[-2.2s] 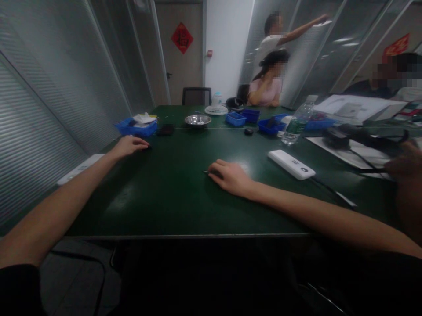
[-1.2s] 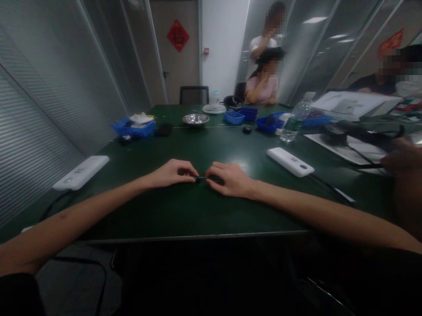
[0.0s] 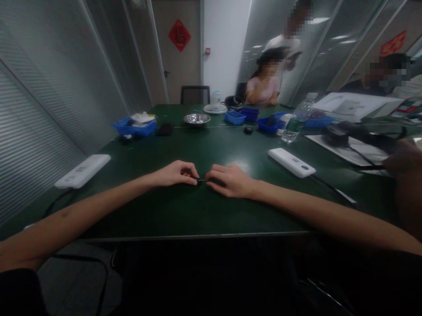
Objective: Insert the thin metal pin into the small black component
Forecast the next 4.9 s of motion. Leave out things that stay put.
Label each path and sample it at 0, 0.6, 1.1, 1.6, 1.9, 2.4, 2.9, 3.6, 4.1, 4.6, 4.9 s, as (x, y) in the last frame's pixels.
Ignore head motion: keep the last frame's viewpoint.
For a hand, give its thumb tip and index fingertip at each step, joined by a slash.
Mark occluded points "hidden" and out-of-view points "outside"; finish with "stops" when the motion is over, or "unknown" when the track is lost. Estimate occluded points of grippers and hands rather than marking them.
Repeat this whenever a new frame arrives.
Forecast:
small black component: (199, 183) (201, 182) (199, 179) (201, 181) (201, 182) (202, 183) (200, 178) (192, 167) (159, 148) (158, 147) (155, 146)
thin metal pin: (203, 181) (205, 174) (204, 177) (204, 178) (204, 180) (205, 175) (206, 171) (208, 169) stops
left hand: (197, 184)/(198, 180) (200, 185)/(204, 173) (198, 179)/(198, 175) (199, 182)/(201, 177) (198, 183)/(202, 180) (201, 185)/(204, 181) (200, 183)/(204, 166) (190, 169)/(194, 165) (160, 150)/(160, 147) stops
right hand: (210, 186)/(207, 181) (210, 178)/(208, 174) (211, 180)/(210, 177) (210, 183)/(207, 179) (210, 185)/(207, 181) (209, 185)/(204, 181) (212, 171)/(210, 171) stops

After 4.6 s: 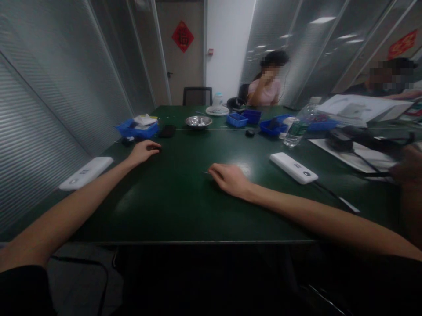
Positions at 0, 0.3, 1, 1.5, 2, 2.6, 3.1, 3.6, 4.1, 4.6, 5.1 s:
small black component: (160, 150) (157, 150) (156, 149) (155, 148) (154, 149) (169, 155) (198, 178) (199, 178) (200, 183) (200, 184) (161, 155)
left hand: (160, 152)/(161, 148) (160, 151)/(160, 149) (155, 151)/(160, 147) (153, 149)/(158, 147) (155, 149)/(155, 144) (168, 156)/(171, 152) (195, 180)/(199, 176) (195, 181)/(199, 175) (195, 186)/(204, 178) (195, 186)/(200, 182) (158, 157)/(161, 153)
right hand: (211, 174)/(210, 175) (211, 174)/(210, 174) (212, 176)/(211, 176) (212, 177)/(210, 177) (212, 177)/(210, 177) (210, 179)/(209, 177) (210, 183)/(208, 180) (211, 180)/(211, 178) stops

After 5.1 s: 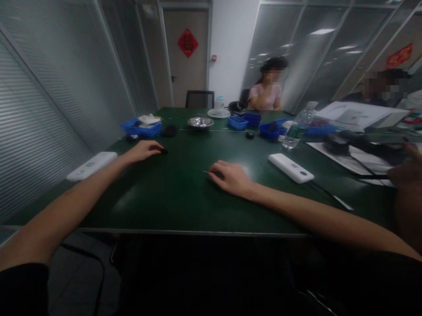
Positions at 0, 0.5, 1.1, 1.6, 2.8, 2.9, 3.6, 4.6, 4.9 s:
small black component: (164, 152) (150, 148) (150, 148) (152, 148) (197, 175) (198, 176) (201, 179) (202, 177) (202, 174)
left hand: (161, 153)/(164, 150) (142, 152)/(140, 151) (150, 143)/(149, 142) (151, 148)/(151, 146) (193, 175)/(197, 172) (195, 177)/(198, 174) (198, 181)/(201, 177) (200, 179)/(204, 176) (199, 176)/(204, 173)

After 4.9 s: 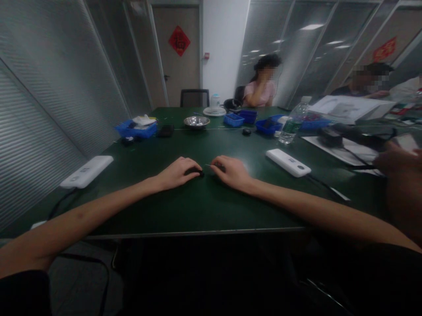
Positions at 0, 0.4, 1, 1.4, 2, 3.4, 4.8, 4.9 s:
small black component: (201, 174) (186, 162) (146, 147) (144, 148) (159, 151) (201, 178) (171, 156) (160, 153)
thin metal pin: (208, 165) (207, 167) (206, 169) (206, 170) (206, 170) (204, 176) (206, 168) (206, 170)
left hand: (199, 176)/(203, 172) (185, 163)/(188, 159) (147, 149)/(146, 148) (145, 149)/(145, 148) (158, 152)/(161, 148) (198, 179)/(204, 172) (172, 157)/(175, 148) (161, 154)/(164, 145)
right hand: (213, 168)/(213, 167) (212, 170)/(212, 168) (212, 172)/(211, 171) (212, 172)/(211, 172) (211, 173)/(211, 172) (209, 181)/(206, 177) (212, 172)/(212, 170) (211, 173)/(211, 171)

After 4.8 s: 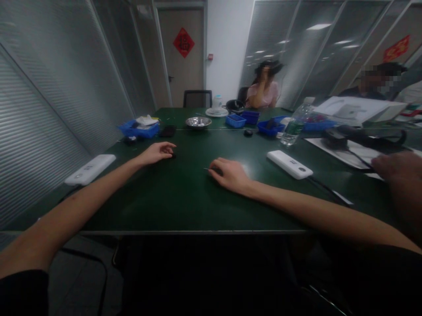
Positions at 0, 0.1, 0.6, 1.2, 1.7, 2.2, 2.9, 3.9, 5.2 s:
small black component: (171, 155) (161, 152) (139, 148) (139, 148) (139, 147) (139, 148) (139, 149) hidden (195, 168)
left hand: (172, 157)/(176, 148) (162, 154)/(165, 145) (140, 150)/(140, 143) (142, 148)/(143, 144) (142, 148)/(141, 143) (141, 148)/(138, 145) (141, 147)/(142, 147) unknown

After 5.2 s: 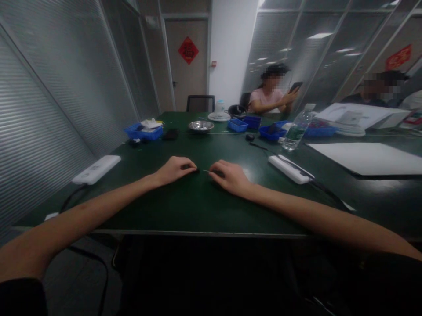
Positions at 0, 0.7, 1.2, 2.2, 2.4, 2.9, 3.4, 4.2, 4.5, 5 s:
small black component: (197, 170) (203, 178) (200, 178) (204, 181) (204, 180) (174, 163) (144, 155) stops
left hand: (193, 171)/(196, 169) (201, 180)/(204, 177) (199, 177)/(203, 176) (203, 182)/(206, 178) (201, 183)/(205, 178) (170, 165)/(175, 162) (139, 160)/(136, 158) (140, 151)/(138, 150) (142, 152)/(140, 149) (145, 154)/(145, 153)
right hand: (212, 175)/(211, 172) (213, 179)/(212, 177) (213, 180)/(211, 177) (209, 184)/(206, 179) (211, 179)/(209, 176) stops

